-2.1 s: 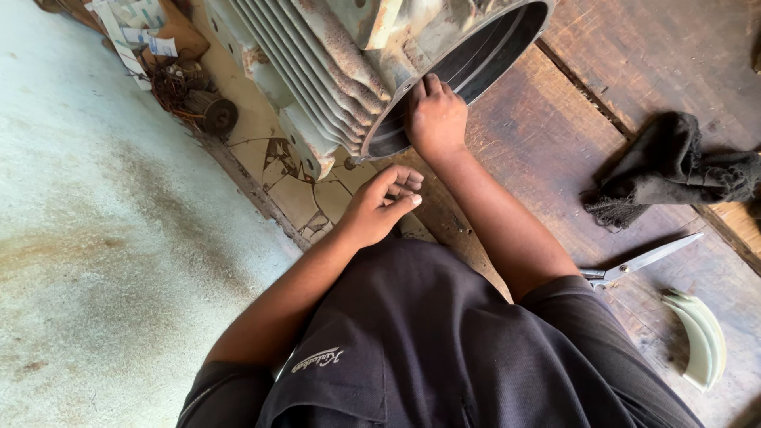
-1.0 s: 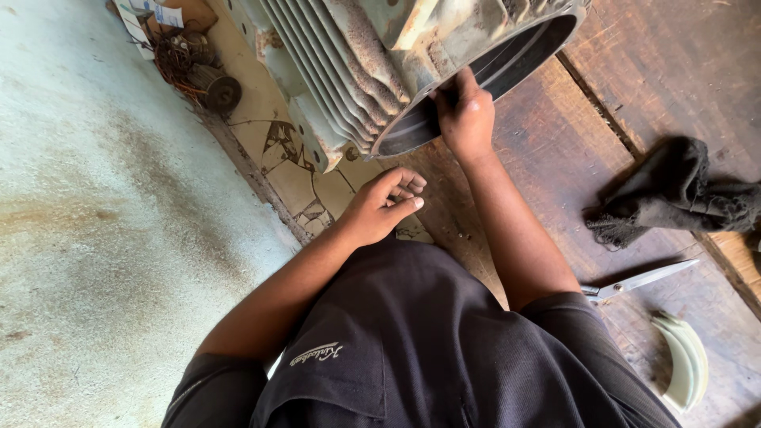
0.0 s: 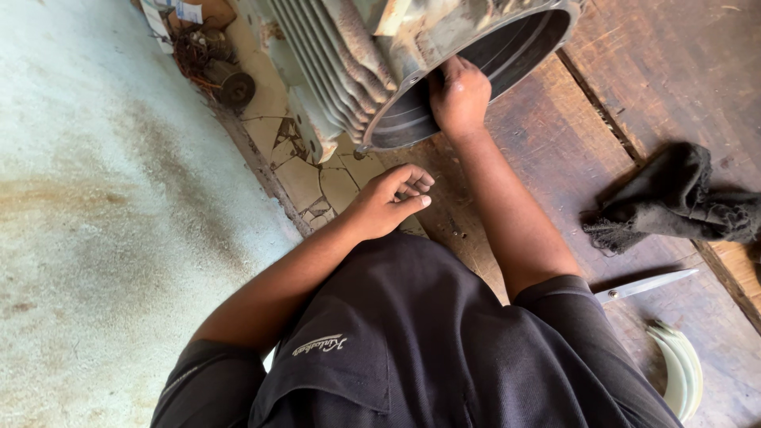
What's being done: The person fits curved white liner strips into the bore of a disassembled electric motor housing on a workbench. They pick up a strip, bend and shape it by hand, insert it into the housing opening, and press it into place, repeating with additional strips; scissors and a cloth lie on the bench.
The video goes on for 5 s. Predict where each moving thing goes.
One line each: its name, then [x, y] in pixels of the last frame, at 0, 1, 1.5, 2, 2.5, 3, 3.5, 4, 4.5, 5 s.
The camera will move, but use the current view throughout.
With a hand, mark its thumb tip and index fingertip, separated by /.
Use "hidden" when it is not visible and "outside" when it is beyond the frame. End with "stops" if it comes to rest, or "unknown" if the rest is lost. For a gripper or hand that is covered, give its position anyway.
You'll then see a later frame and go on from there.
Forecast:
left hand: [426, 200]/[428, 183] [425, 201]/[425, 182] [412, 207]/[414, 188] [319, 181]/[323, 181] [203, 47]/[213, 51] outside [405, 44]/[407, 53] [413, 89]/[402, 99] [420, 92]/[407, 103] [396, 73]/[411, 86]
right hand: [431, 73]/[438, 63] [426, 62]/[434, 53] [430, 65]/[448, 64] [336, 179]/[332, 176] [172, 52]/[152, 19] outside outside outside outside outside

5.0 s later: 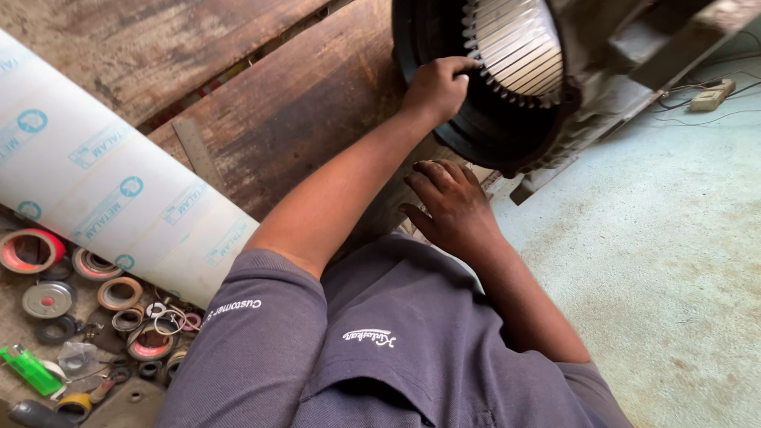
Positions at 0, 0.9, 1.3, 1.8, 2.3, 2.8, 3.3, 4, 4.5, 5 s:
left hand: [464, 75]/[478, 58] [479, 56]/[482, 68] [469, 62]/[472, 71] [457, 59]/[461, 65] [437, 41]/[440, 48] outside outside [522, 161]/[490, 149] [666, 64]/[657, 62] [593, 39]/[587, 38]
right hand: [406, 209]/[409, 178] [410, 185]/[412, 159] [408, 182]/[410, 156] [410, 189]/[407, 160] [455, 232]/[450, 205] [592, 226]/[603, 208] [534, 204]/[543, 188] [605, 177]/[617, 160] [671, 71]/[685, 55] outside

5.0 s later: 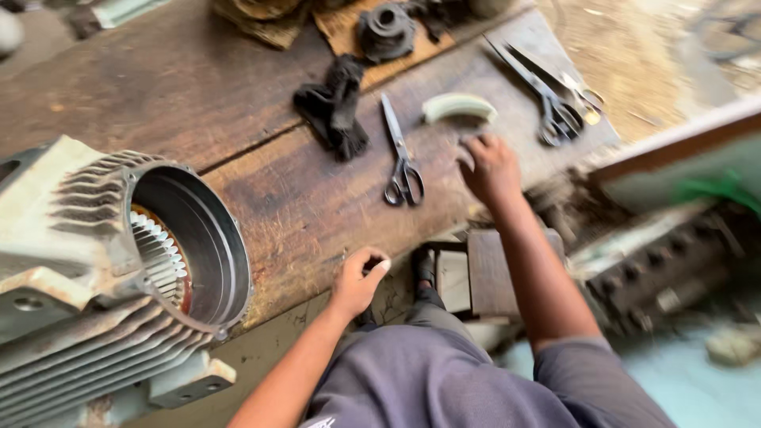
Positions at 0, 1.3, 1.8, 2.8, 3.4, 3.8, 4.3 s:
curved white liner strip: hidden hidden [453, 97] [331, 310] [314, 299] [308, 261] [303, 249]
left hand: [386, 268]/[384, 265] [358, 270]/[357, 266] [359, 309]/[360, 305] [324, 303]/[324, 298] [308, 295]/[311, 295] [299, 269]/[298, 268] [288, 275]/[287, 272]
right hand: [460, 168]/[462, 148] [460, 109]/[456, 108] [443, 125]/[425, 104] [337, 341]/[320, 333] [328, 325]/[296, 311] [318, 284]/[290, 261] [319, 262]/[280, 251]

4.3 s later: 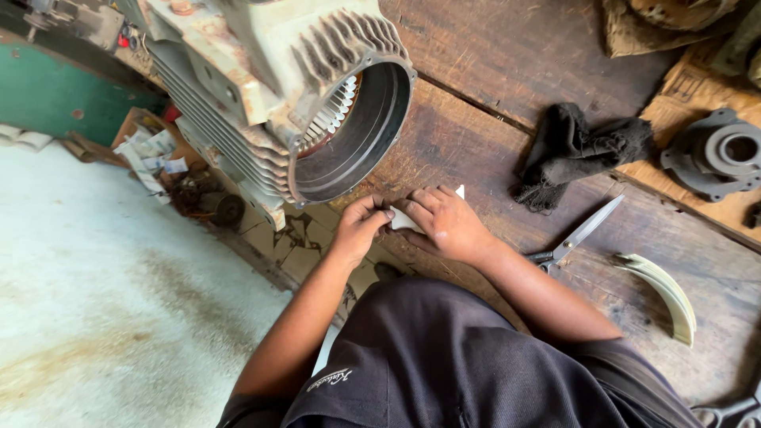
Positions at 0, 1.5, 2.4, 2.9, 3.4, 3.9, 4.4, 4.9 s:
curved white liner strip: [416, 215] [430, 224] [402, 285] [392, 287] [391, 274] [427, 247] [428, 227] [433, 215]
left hand: [389, 212]/[391, 209] [404, 213]/[405, 207] [390, 260]/[393, 257] [383, 259]/[386, 255] [389, 251]/[390, 248] [404, 227]/[405, 223] [399, 221]/[396, 206] [408, 206]/[408, 198]
right hand: [411, 240]/[401, 205] [396, 240]/[392, 211] [368, 293]/[374, 268] [360, 293]/[366, 270] [368, 286]/[376, 261] [407, 259]/[414, 232] [407, 246]/[403, 214] [409, 233]/[411, 204]

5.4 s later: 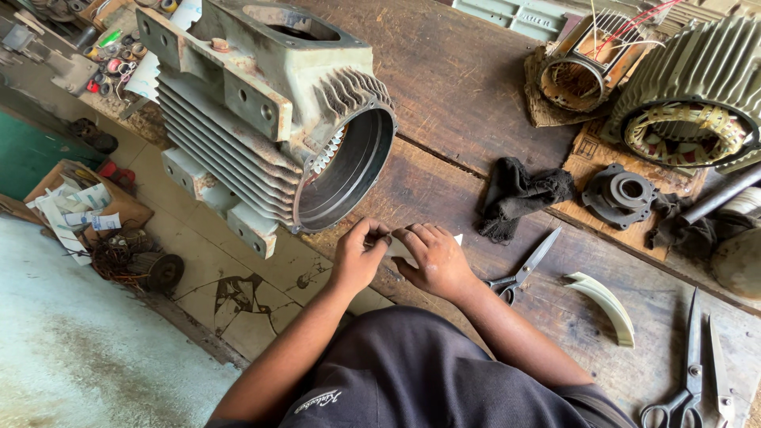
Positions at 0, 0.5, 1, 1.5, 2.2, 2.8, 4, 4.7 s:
curved white liner strip: [414, 246] [418, 257] [412, 258] [385, 276] [358, 317] [337, 313] [445, 246] [455, 228]
left hand: [387, 237]/[385, 233] [388, 252]/[386, 242] [385, 260]/[384, 251] [366, 264]/[365, 259] [329, 312]/[330, 304] [335, 293]/[345, 287] [428, 237]/[428, 232] [426, 230]/[426, 223]
right hand: [398, 264]/[397, 231] [400, 274]/[402, 241] [397, 273]/[397, 244] [361, 293]/[368, 261] [382, 322]/[401, 303] [324, 310]/[345, 288] [434, 261]/[439, 229] [437, 245]/[438, 217]

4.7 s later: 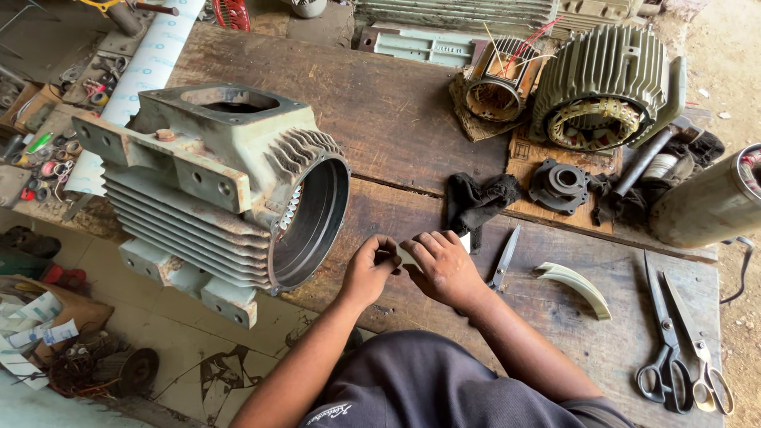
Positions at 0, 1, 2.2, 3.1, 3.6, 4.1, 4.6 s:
curved white liner strip: [423, 251] [425, 273] [420, 268] [415, 269] [414, 268] [419, 272] [413, 275]
left hand: [398, 258]/[396, 252] [402, 266]/[400, 263] [389, 269]/[389, 264] [403, 278]/[402, 269] [396, 272]/[393, 268] stops
right hand: [410, 271]/[404, 245] [410, 290]/[408, 261] [402, 279]/[400, 260] [413, 285]/[406, 263] [403, 285]/[404, 260] [406, 291]/[410, 256] [402, 294]/[405, 263]

